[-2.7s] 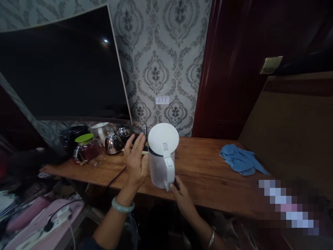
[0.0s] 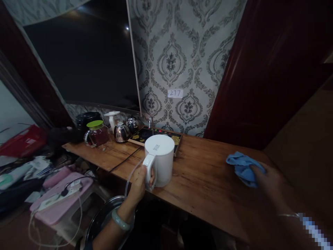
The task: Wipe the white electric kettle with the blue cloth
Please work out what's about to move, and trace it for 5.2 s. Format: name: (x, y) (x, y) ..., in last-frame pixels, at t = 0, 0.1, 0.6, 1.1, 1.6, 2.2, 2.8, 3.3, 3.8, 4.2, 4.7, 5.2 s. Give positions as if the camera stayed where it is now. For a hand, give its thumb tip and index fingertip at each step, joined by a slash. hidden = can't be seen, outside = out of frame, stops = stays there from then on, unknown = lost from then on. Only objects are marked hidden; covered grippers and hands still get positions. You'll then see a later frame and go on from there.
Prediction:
white electric kettle: (160, 160) (158, 160) (155, 167) (150, 158) (157, 161) (144, 147) (167, 157) (168, 160) (180, 165) (180, 163) (180, 164) (191, 168)
blue cloth: (245, 168) (234, 165) (146, 145) (164, 153) (185, 188) hidden (144, 163) (153, 187) (145, 170) (162, 175) (152, 187) (179, 162)
left hand: (144, 166)/(153, 175) (144, 166)/(153, 175) (144, 166)/(153, 177) (145, 166)/(153, 178) (151, 168)/(159, 178) (149, 242)/(138, 170) (156, 161)/(147, 152) (153, 174)/(151, 171) (150, 159)/(149, 151) (162, 162)/(162, 156) (149, 168)/(153, 166) (191, 154)/(192, 146)
right hand: (250, 164)/(250, 165) (245, 162)/(243, 159) (157, 149)/(157, 139) (172, 163)/(177, 153) (194, 178)/(193, 174) (158, 222)/(155, 184) (170, 176)/(168, 167) (183, 175)/(179, 180) (210, 171)/(201, 177) stops

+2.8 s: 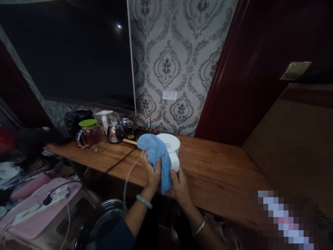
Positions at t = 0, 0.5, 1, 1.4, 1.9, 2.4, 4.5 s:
white electric kettle: (169, 153) (168, 157) (180, 160) (180, 159) (179, 160) (189, 163) (180, 156)
blue cloth: (157, 156) (158, 181) (157, 165) (165, 170) (159, 182) (182, 157) (167, 180)
left hand: (159, 157)/(148, 150) (153, 171)/(150, 169) (154, 156)/(150, 149) (161, 159)/(161, 154) (151, 165)/(153, 164) (189, 150)/(190, 143) (162, 167)/(163, 166)
right hand: (172, 170)/(169, 163) (183, 168)/(179, 174) (206, 163)/(198, 170) stops

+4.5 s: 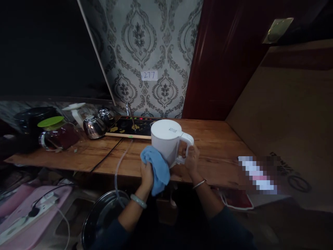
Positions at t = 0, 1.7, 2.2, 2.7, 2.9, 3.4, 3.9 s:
white electric kettle: (166, 142) (167, 141) (167, 142) (160, 140) stops
blue cloth: (157, 167) (183, 161) (196, 174) (165, 168) (165, 175) (174, 138) (174, 158)
left hand: (149, 156)/(152, 154) (172, 152)/(174, 149) (185, 150)/(185, 150) (152, 147)/(157, 152) (154, 149)/(157, 155) stops
right hand: (192, 145)/(185, 150) (178, 166)/(184, 156) (194, 171)/(196, 167) (162, 170)/(162, 157) (162, 175)/(159, 163) (170, 146)/(180, 132) (175, 156)/(175, 153)

